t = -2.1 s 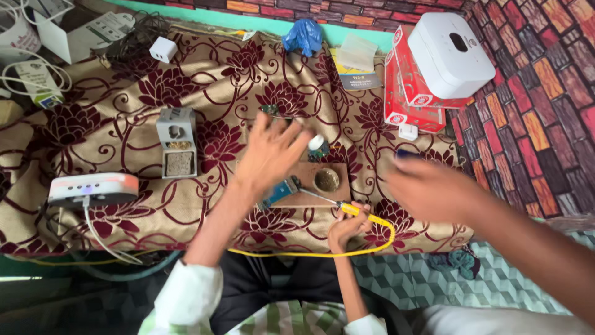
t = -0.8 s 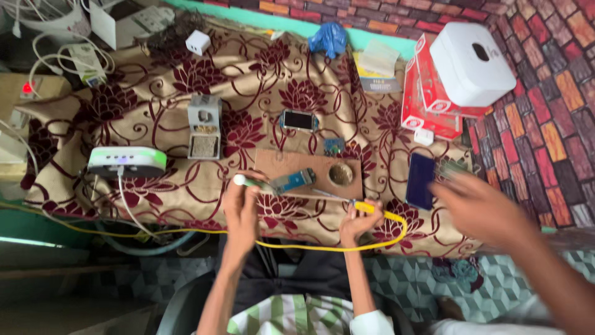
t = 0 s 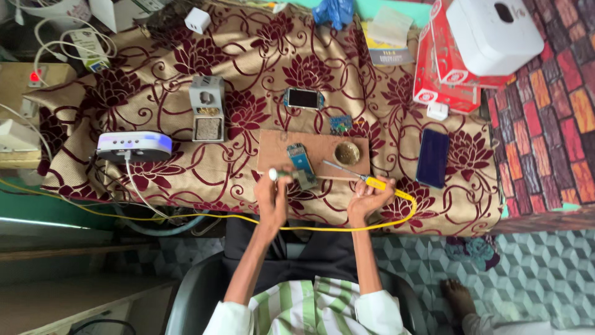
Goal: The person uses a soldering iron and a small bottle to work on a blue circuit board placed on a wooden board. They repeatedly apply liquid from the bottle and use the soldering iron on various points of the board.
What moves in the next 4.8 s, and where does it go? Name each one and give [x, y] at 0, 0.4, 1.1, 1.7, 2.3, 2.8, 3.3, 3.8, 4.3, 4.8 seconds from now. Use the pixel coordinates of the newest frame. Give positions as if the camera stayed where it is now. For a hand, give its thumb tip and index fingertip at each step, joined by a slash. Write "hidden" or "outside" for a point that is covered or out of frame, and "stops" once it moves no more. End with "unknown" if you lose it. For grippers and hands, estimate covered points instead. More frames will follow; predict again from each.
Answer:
yellow soldering iron: [372, 181] [373, 186] [373, 187] [373, 189] [370, 191] [371, 191] [369, 192] [374, 193] [362, 180] [360, 185]
green screwdriver with white cap: [280, 175] [278, 156] [254, 143] [289, 130] [245, 152] [253, 157] [251, 153] [247, 151] [242, 157] [245, 157]
blue phone circuit board with screen and white keypad: [301, 165] [294, 158] [285, 157] [301, 159] [293, 164] stops
left hand: [284, 174]/[289, 173] [269, 159]/[277, 150] [253, 144]/[264, 141] [284, 144]/[293, 134] [244, 149]/[252, 148] [252, 164]/[259, 158] [248, 166]/[256, 156] [244, 158]/[251, 149] [242, 155]/[248, 154] [245, 157]/[249, 155]
right hand: [395, 183]/[380, 181] [395, 187]/[381, 185] [397, 188]/[381, 187] [397, 189]/[381, 188] [394, 190]/[379, 189] [395, 191]/[380, 191] [391, 190]/[378, 190] [401, 195]/[384, 193] [389, 184]/[371, 178] [386, 187]/[369, 183]

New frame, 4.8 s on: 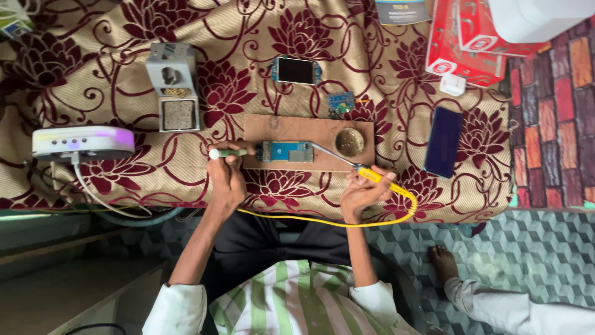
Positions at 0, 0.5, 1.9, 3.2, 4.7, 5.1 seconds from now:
yellow soldering iron: [365, 173] [363, 171] [358, 157] [356, 146] stops
right hand: [396, 178]/[376, 170] [392, 175]/[372, 167] [379, 146]/[370, 157] [382, 130]/[365, 142] [381, 130]/[366, 139] [384, 131]/[370, 141]

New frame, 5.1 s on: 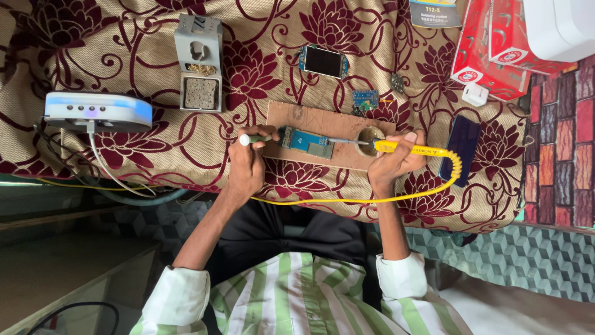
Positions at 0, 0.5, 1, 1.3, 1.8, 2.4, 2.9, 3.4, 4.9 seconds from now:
yellow soldering iron: [382, 146] [384, 145] [383, 145] [383, 144] [383, 142] [385, 142] [375, 132] [367, 116] [384, 170]
right hand: [412, 134]/[394, 142] [416, 134]/[398, 141] [414, 135]/[395, 142] [414, 133]/[393, 140] [415, 129]/[397, 136] [416, 131]/[396, 138] [392, 118]/[384, 130] [359, 116]/[366, 114] [418, 177]/[394, 170]

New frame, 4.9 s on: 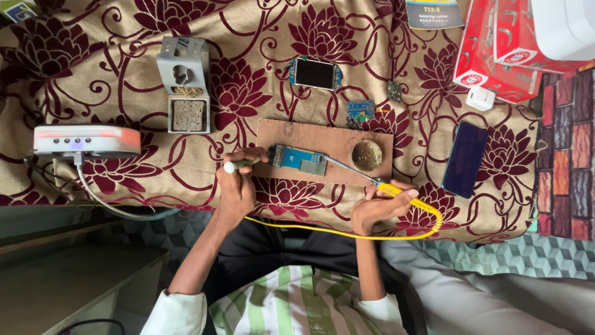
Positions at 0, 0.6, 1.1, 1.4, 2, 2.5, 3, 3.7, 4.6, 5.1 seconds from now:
yellow soldering iron: [384, 187] [383, 183] [382, 181] [381, 173] [358, 148] [389, 191] [395, 228] [419, 221] [425, 222] [421, 228]
green screwdriver with white cap: [243, 164] [244, 162] [243, 159] [245, 158] [238, 154] [243, 154] [243, 163] [242, 134] [236, 128] [236, 128]
left hand: [245, 166]/[251, 154] [246, 165]/[252, 155] [245, 163]/[252, 153] [245, 163]/[253, 152] [238, 160]/[246, 155] [245, 159]/[251, 155] [242, 160]/[247, 161] [233, 173]/[235, 133] [276, 170]/[284, 154] [297, 166]/[292, 131]
right hand: [420, 195]/[396, 186] [414, 188]/[392, 182] [411, 181]/[388, 179] [411, 169]/[391, 172] [352, 138]/[351, 145] [416, 202]/[399, 186] [405, 257]/[405, 222] [424, 246]/[426, 213] [440, 243]/[434, 215] [433, 250]/[430, 222]

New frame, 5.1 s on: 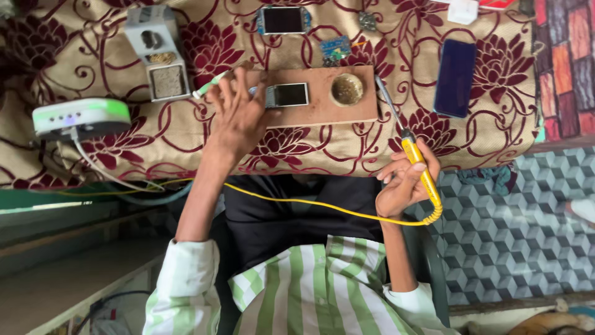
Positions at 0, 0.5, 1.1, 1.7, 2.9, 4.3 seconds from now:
yellow soldering iron: [410, 148] [414, 157] [428, 160] [381, 145] [386, 123] [379, 119]
green screwdriver with white cap: [214, 83] [214, 83] [214, 83] [214, 83] [206, 80] [261, 86]
left hand: [278, 111]/[266, 76] [279, 105]/[261, 86] [238, 89]/[279, 75] [280, 117]/[260, 89] [203, 98]/[191, 101] [256, 85]/[261, 77]
right hand: [423, 165]/[420, 141] [427, 171]/[421, 152] [440, 176]/[438, 154] [399, 162]/[392, 140] [416, 133]/[395, 119] [413, 126]/[392, 116]

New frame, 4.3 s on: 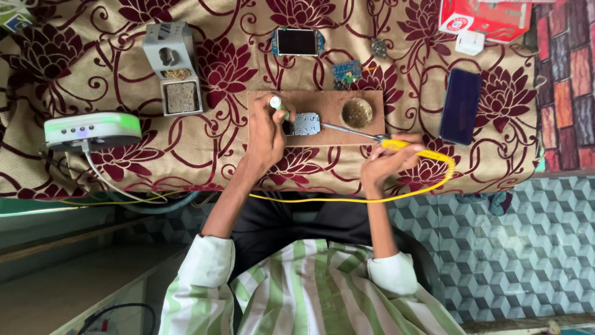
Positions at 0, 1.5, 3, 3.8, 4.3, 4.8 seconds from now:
left hand: [276, 108]/[280, 100] [283, 112]/[292, 107] [285, 111]/[293, 106] [284, 111]/[293, 108] [286, 110]/[292, 106] [286, 108]/[292, 103]
right hand: [422, 153]/[401, 141] [405, 137]/[385, 140] [408, 141]/[399, 145] [427, 151]/[402, 145] [411, 147]/[391, 146] [410, 145]/[388, 145]

